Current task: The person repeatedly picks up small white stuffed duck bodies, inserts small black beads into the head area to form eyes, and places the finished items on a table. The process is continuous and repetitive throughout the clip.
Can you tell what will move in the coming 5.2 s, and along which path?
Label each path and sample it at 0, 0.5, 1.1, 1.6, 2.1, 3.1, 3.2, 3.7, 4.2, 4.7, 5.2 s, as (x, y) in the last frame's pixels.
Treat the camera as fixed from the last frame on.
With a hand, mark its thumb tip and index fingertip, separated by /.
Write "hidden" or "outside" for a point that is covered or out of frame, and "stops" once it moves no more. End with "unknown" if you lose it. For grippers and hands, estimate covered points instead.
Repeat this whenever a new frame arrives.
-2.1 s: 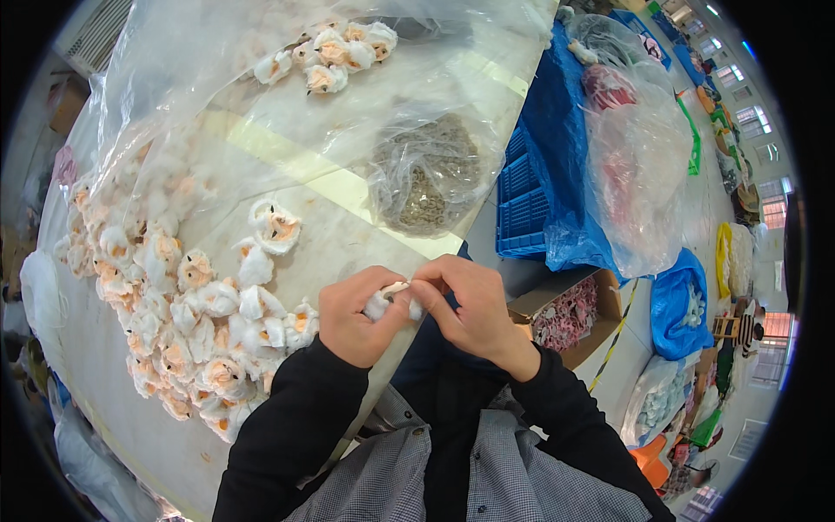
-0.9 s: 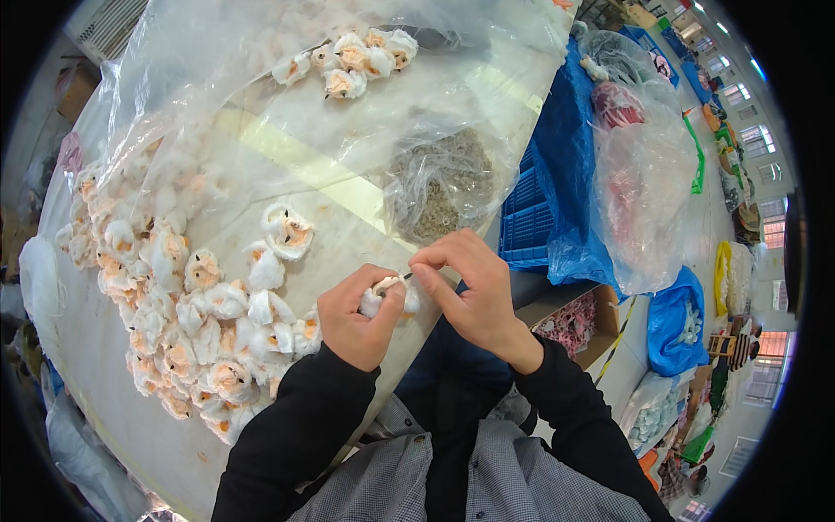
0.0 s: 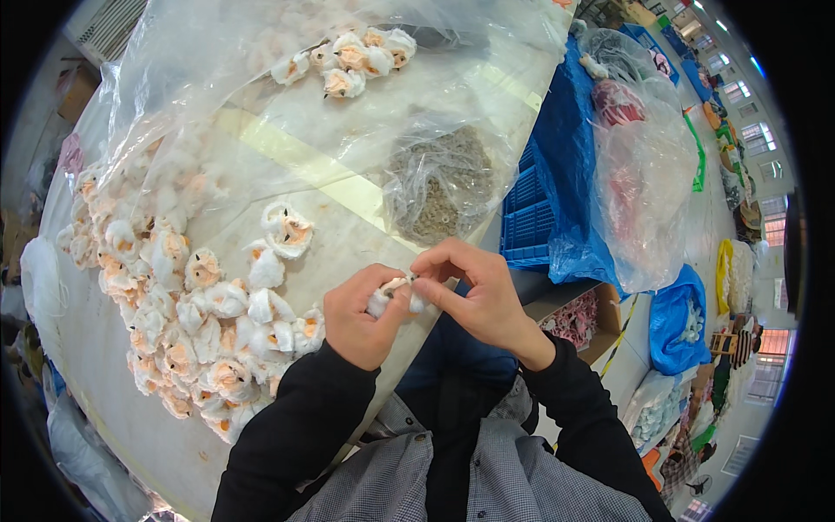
small white stuffed duck body: (393, 296) (404, 303) (401, 301) (395, 297) (396, 295) (398, 301) (401, 302) (396, 301) (317, 87) (273, 85) (273, 85)
small white stuffed duck body: (265, 265) (265, 265) (265, 265) (265, 265) (265, 265) (265, 265) (265, 265) (265, 265) (265, 265) (340, 250) (406, 259)
left hand: (406, 290)/(405, 284) (414, 296)/(414, 289) (411, 295)/(408, 290) (406, 289)/(404, 283) (406, 289)/(405, 285) (405, 297)/(409, 285) (407, 296)/(410, 286) (408, 297)/(407, 285) (355, 339)/(322, 299) (372, 318)/(337, 283) (396, 273)/(386, 254)
right hand: (419, 286)/(416, 273) (435, 288)/(432, 277) (442, 228)/(443, 217) (429, 267)/(424, 262) (426, 281)/(424, 273) (421, 296)/(418, 283) (423, 297)/(419, 282) (424, 290)/(433, 279) (332, 153)/(342, 136) (351, 249)/(362, 243) (427, 285)/(432, 273)

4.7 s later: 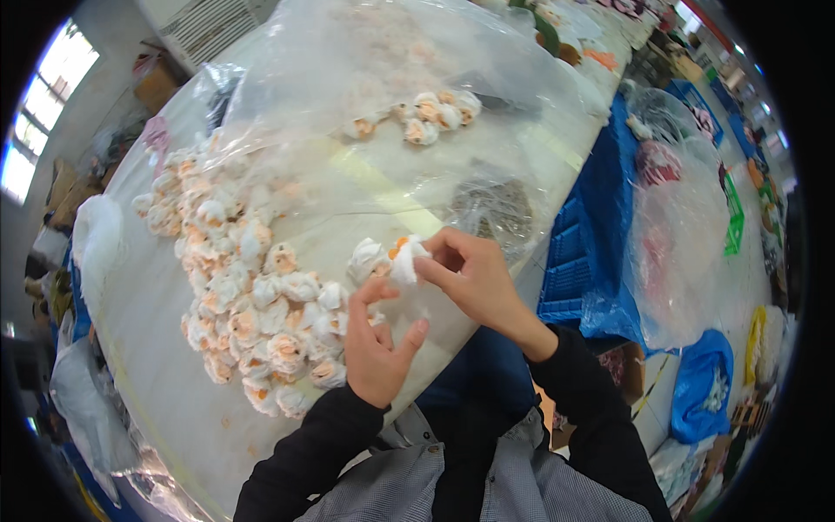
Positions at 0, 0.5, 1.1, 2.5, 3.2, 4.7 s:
small white stuffed duck body: (407, 260) (456, 277) (450, 302) (451, 306) (448, 299) (446, 295)
left hand: (420, 321)/(397, 289) (445, 291)/(439, 274) (443, 288)/(435, 262) (456, 305)/(454, 298) (451, 293)/(447, 295) (451, 292)/(451, 288)
right hand: (414, 263)/(422, 261) (469, 301)/(474, 292) (458, 310)/(464, 311) (478, 294)/(483, 292) (481, 254)/(487, 244) (476, 249)/(476, 239)

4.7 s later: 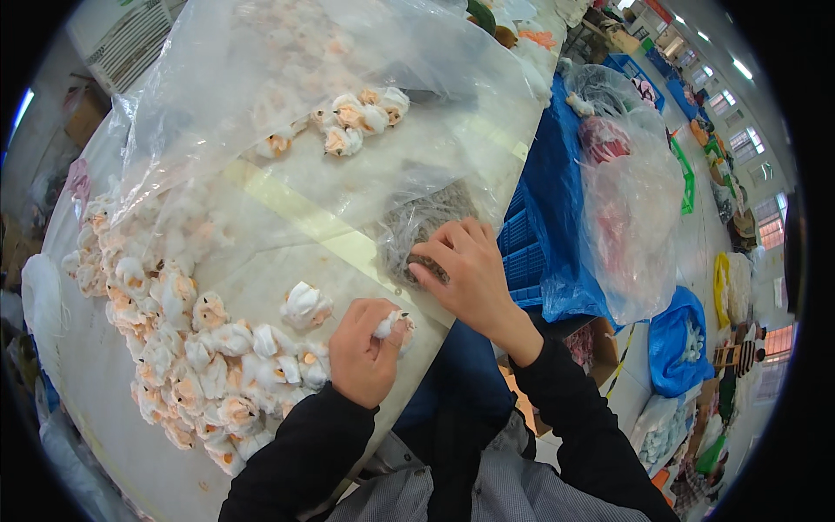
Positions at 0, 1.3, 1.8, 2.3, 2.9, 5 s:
small white stuffed duck body: (394, 328) (400, 331) (398, 331) (399, 334) (389, 333) (348, 324)
left hand: (399, 320)/(399, 315) (404, 325)/(401, 317) (402, 325)/(401, 317) (407, 326)/(402, 320) (398, 324)/(392, 320) (355, 317)/(345, 314)
right hand: (420, 267)/(419, 255) (423, 253)/(423, 244) (432, 251)/(435, 246) (432, 261)/(432, 255) (422, 272)/(423, 259) (383, 262)/(378, 256)

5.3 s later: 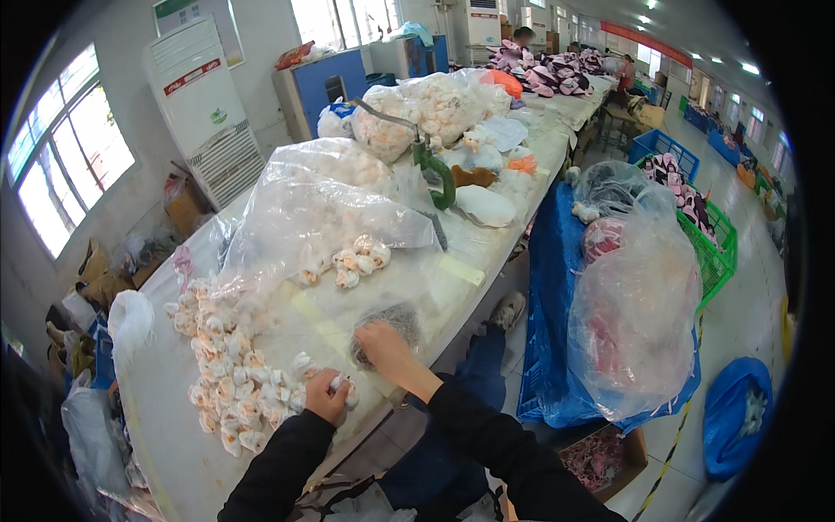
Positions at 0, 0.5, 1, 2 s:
left hand: (347, 384)/(342, 382) (349, 389)/(344, 390) (357, 393)/(355, 389) (355, 400)/(356, 393)
right hand: (366, 343)/(362, 342) (370, 355)/(366, 348) (393, 344)/(393, 342) (363, 392)/(360, 389)

